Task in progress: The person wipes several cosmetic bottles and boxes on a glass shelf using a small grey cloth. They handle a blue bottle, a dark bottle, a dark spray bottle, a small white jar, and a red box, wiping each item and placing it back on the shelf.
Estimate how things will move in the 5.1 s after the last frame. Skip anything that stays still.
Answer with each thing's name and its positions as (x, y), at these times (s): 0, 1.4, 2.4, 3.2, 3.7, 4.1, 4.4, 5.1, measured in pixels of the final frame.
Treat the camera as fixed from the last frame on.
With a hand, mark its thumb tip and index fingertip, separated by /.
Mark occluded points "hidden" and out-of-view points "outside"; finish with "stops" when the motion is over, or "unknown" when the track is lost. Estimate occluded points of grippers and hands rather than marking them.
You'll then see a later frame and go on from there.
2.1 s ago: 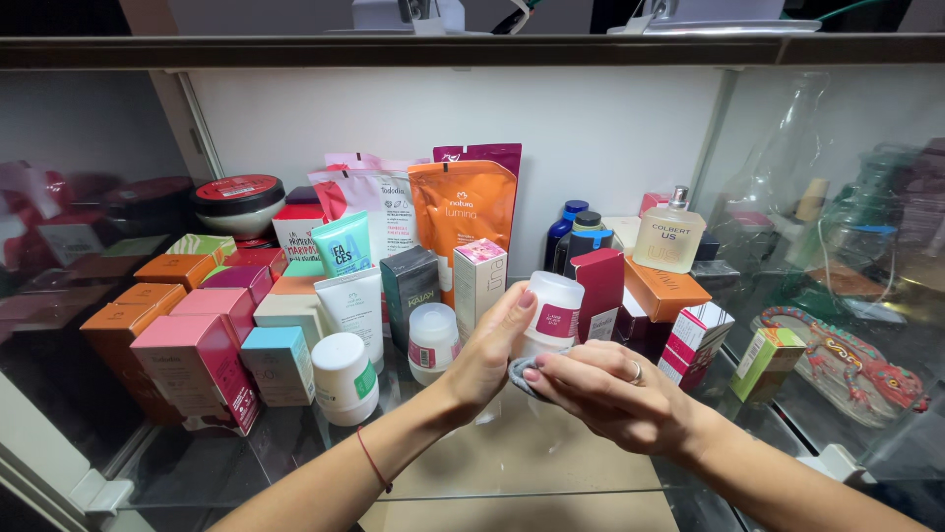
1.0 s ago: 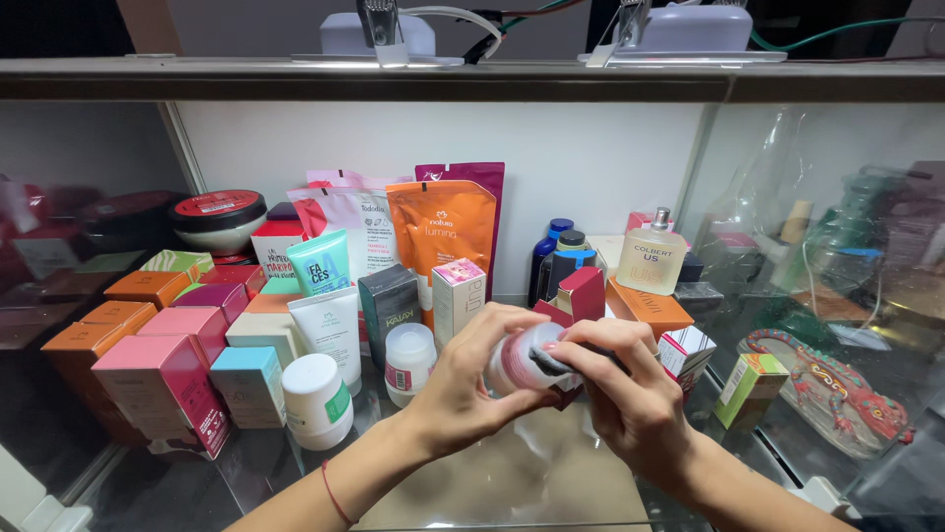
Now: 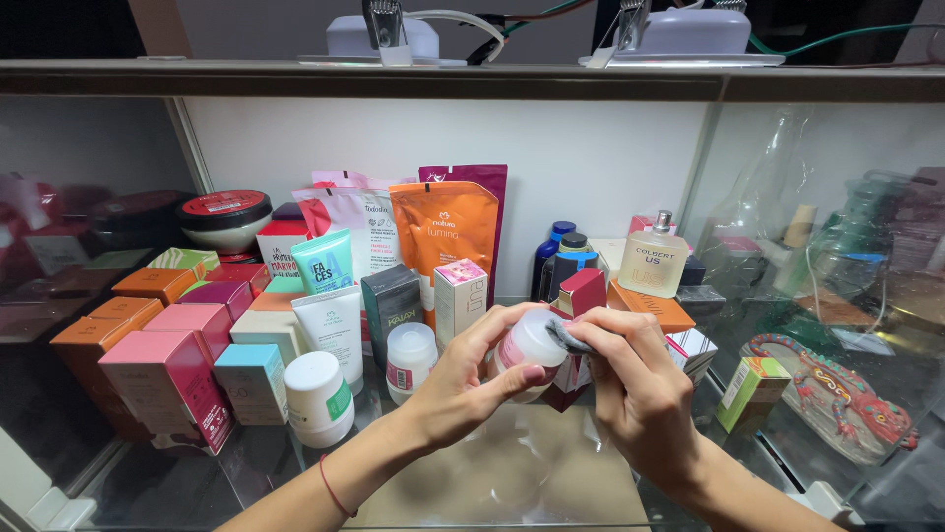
white roll-on bottle with pink label: (527, 352) (519, 360) (521, 365) (518, 343) (502, 339) (512, 362) (529, 367) (530, 363)
small grey cloth: (569, 337) (550, 367) (552, 363) (526, 393) (548, 384) (546, 386) (581, 342) (589, 393)
left hand: (545, 368)/(550, 314) (502, 315)/(544, 336) (512, 322)/(548, 345) (492, 305)/(543, 325) (477, 293)/(541, 325) (519, 335)/(532, 334) (537, 369)/(558, 344) (548, 398)/(552, 333)
right hand: (597, 343)/(572, 328) (558, 380)/(527, 371) (561, 372)/(536, 365) (529, 417)/(529, 401) (552, 408)/(550, 402) (555, 401)/(545, 395) (602, 348)/(589, 345) (632, 379)/(603, 396)

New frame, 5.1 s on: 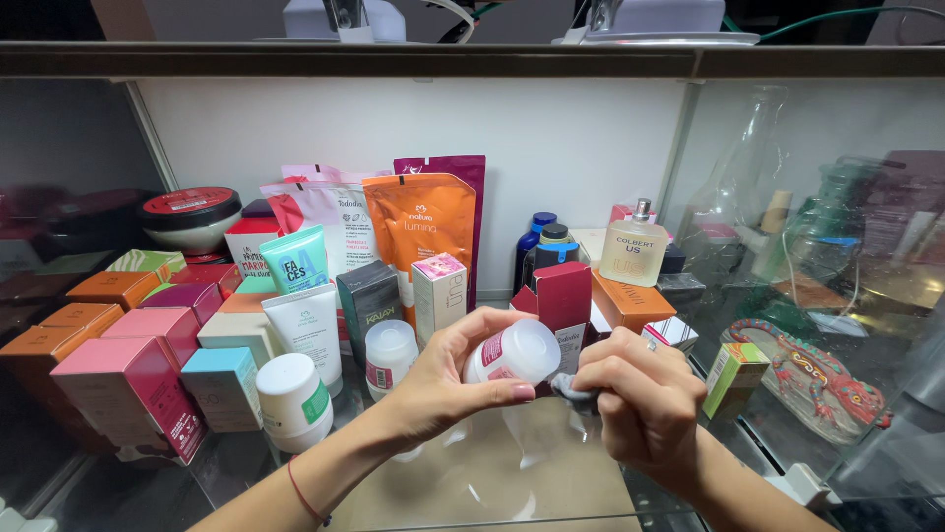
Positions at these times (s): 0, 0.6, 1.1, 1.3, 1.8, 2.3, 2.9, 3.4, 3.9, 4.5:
white roll-on bottle with pink label: (512, 358) (555, 381) (638, 225) (628, 240) (611, 286) (608, 295) (579, 321) hidden hidden hidden
small grey cloth: (571, 387) (624, 409) (658, 333) (656, 350) (657, 384) (648, 384) (647, 390) (656, 419) (638, 396) (618, 395)
dark red Tododia box: (560, 310) (560, 310) (563, 329) (574, 326) (540, 326) (535, 323) (565, 363) (573, 354) (550, 336) (560, 349)
left hand: (531, 393)/(534, 326) (577, 458)/(549, 295) (563, 352)/(552, 287) (561, 340)/(568, 342) (554, 353)/(565, 361) (537, 337)/(551, 354) (548, 342)/(559, 361) (561, 355)/(569, 362) (556, 349)/(544, 287) (572, 368)/(530, 270)
right hand: (615, 371)/(586, 389) (569, 404)/(574, 350) (668, 238)/(686, 207) (669, 253)/(668, 223) (668, 273)/(624, 268) (647, 281)/(633, 274) (595, 328)/(595, 299) (579, 365)/(565, 325) (602, 310)/(599, 270) (590, 316)/(574, 284)

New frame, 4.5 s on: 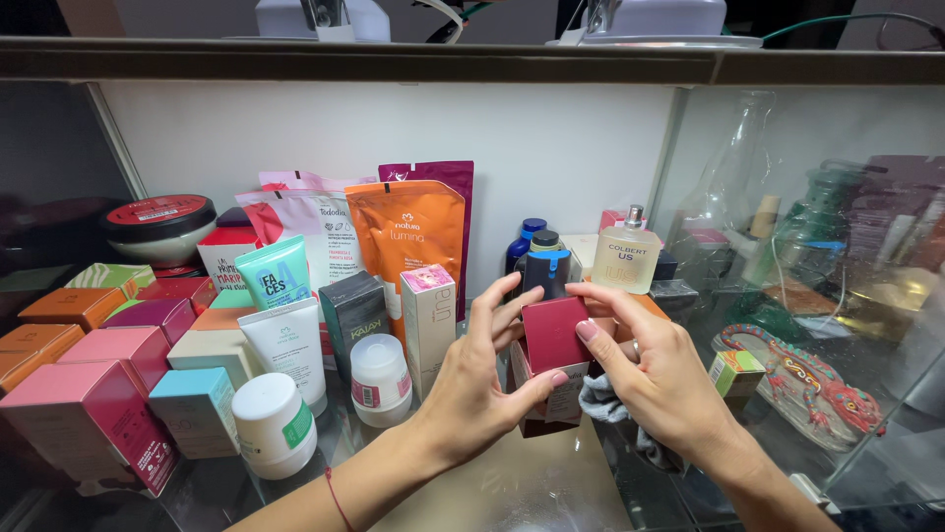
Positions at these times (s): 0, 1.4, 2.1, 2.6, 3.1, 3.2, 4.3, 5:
small grey cloth: (613, 409) (603, 410) (601, 417) (600, 416) (604, 416) (604, 416) (591, 394) (538, 352)
dark red Tododia box: (552, 364) (554, 379) (555, 384) (554, 383) (553, 381) (553, 381) (552, 371) (535, 379)
left hand: (565, 383)/(520, 281) (576, 400)/(555, 323) (577, 404)/(553, 334) (574, 399)/(553, 331) (575, 406)/(544, 315) (576, 407)/(544, 318) (578, 432)/(547, 323) (565, 423)/(528, 364)
right hand: (582, 328)/(564, 294) (575, 329)/(564, 326) (577, 328)/(566, 338) (571, 333)/(551, 341) (570, 334)/(565, 331) (571, 333)/(565, 333) (588, 314)/(586, 292) (560, 375)/(528, 347)

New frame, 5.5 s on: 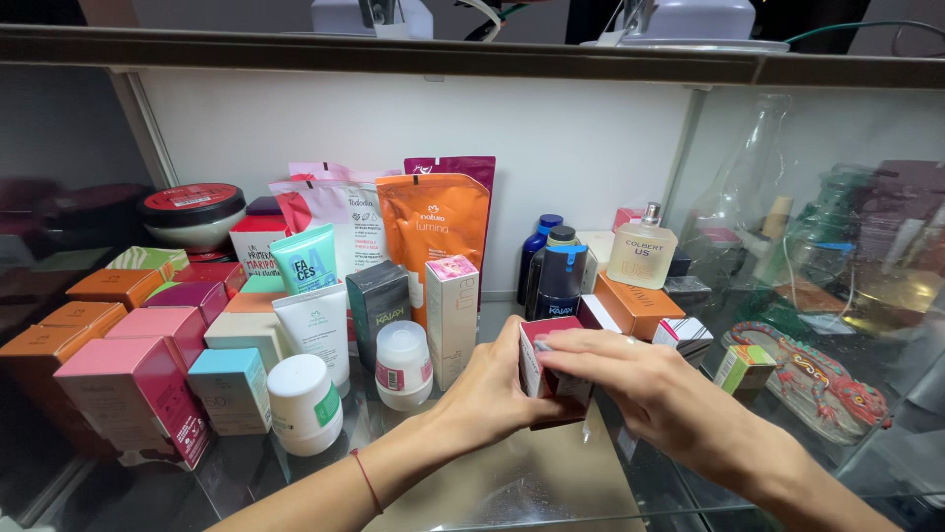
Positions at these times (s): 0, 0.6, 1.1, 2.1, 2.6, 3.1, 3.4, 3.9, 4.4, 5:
small grey cloth: (552, 355) (557, 334) (527, 362) (571, 394) (559, 321) (570, 326) (569, 357) (581, 328) (546, 376) (611, 372)
dark red Tododia box: (554, 374) (541, 363) (543, 362) (540, 357) (542, 367) (539, 363) (539, 359) (554, 375) (540, 351) (548, 360)
left hand: (578, 413)/(539, 361) (514, 314)/(539, 316) (504, 312)/(540, 316) (508, 312)/(528, 330) (509, 312)/(541, 326) (504, 307)/(542, 325) (495, 305)/(538, 334) (548, 327)/(563, 341) (506, 303)/(555, 326) (513, 303)/(564, 322)
right hand: (627, 402)/(547, 362) (587, 362)/(565, 356) (575, 395)/(532, 380) (620, 434)/(577, 411) (592, 366)/(559, 339) (607, 371)/(572, 342) (598, 398)/(573, 363) (610, 380)/(576, 342) (581, 444)/(543, 390) (615, 355)/(600, 293)

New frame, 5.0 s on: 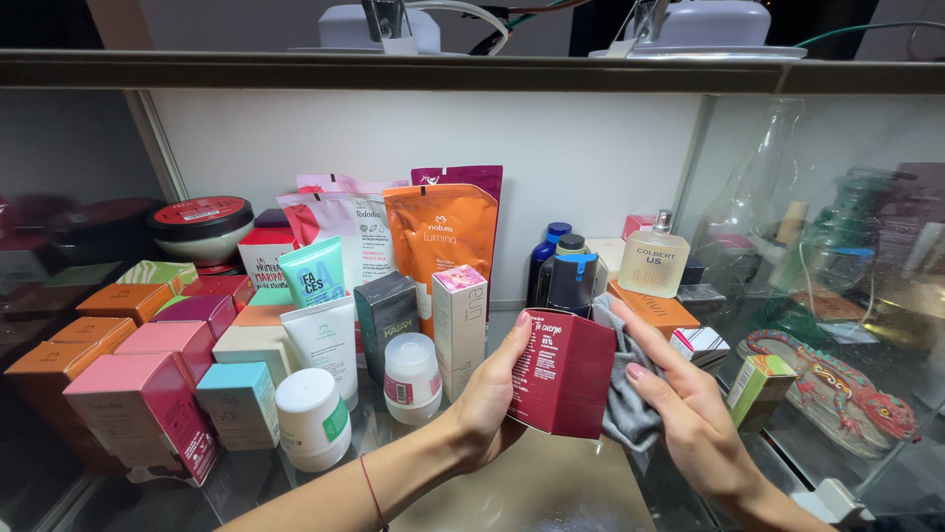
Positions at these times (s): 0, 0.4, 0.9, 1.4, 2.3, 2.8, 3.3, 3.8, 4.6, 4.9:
small grey cloth: (628, 384) (621, 410) (606, 472) (640, 485) (568, 422) (555, 421) (670, 402) (606, 455) (605, 461) (603, 468)
dark red Tododia box: (561, 372) (562, 378) (566, 398) (557, 377) (557, 361) (552, 363) (567, 374) (576, 357) (591, 343) (592, 342)
left hand: (525, 314)/(577, 333) (526, 318)/(578, 338) (534, 333)/(576, 338) (515, 317)/(556, 334) (519, 321)/(545, 328) (522, 323)/(543, 332) (555, 343)/(543, 323) (613, 390)/(573, 332) (606, 380)/(548, 273) (608, 382)/(546, 278)
right hand: (631, 367)/(614, 304) (603, 366)/(572, 319) (588, 395)/(546, 388) (603, 444)/(553, 440) (602, 441)/(579, 425) (588, 443)/(568, 426) (670, 419)/(660, 408) (619, 472)/(605, 479) (633, 477)/(616, 485) (625, 484)/(617, 488)

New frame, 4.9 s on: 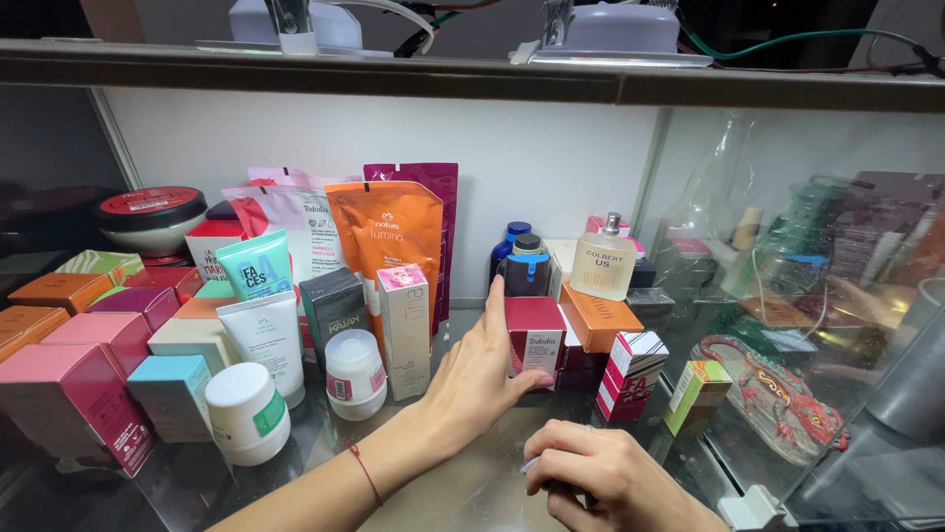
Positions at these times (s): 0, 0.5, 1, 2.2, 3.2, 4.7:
small grey cloth: (532, 467) (552, 458) (572, 449) (559, 459) (553, 402) (553, 422)
cream Una box with pink top: (405, 330) (405, 330) (405, 330) (460, 352) (486, 395) (485, 374)
left hand: (551, 381)/(495, 277) (568, 374)/(552, 366) (435, 284)/(391, 266) (472, 381)/(459, 311) (495, 434)/(474, 388) (495, 403)/(472, 353)
right hand: (553, 483)/(542, 487) (522, 491)/(552, 491) (533, 436)/(535, 433) (450, 371)/(438, 309) (525, 408)/(524, 387) (522, 415)/(539, 398)

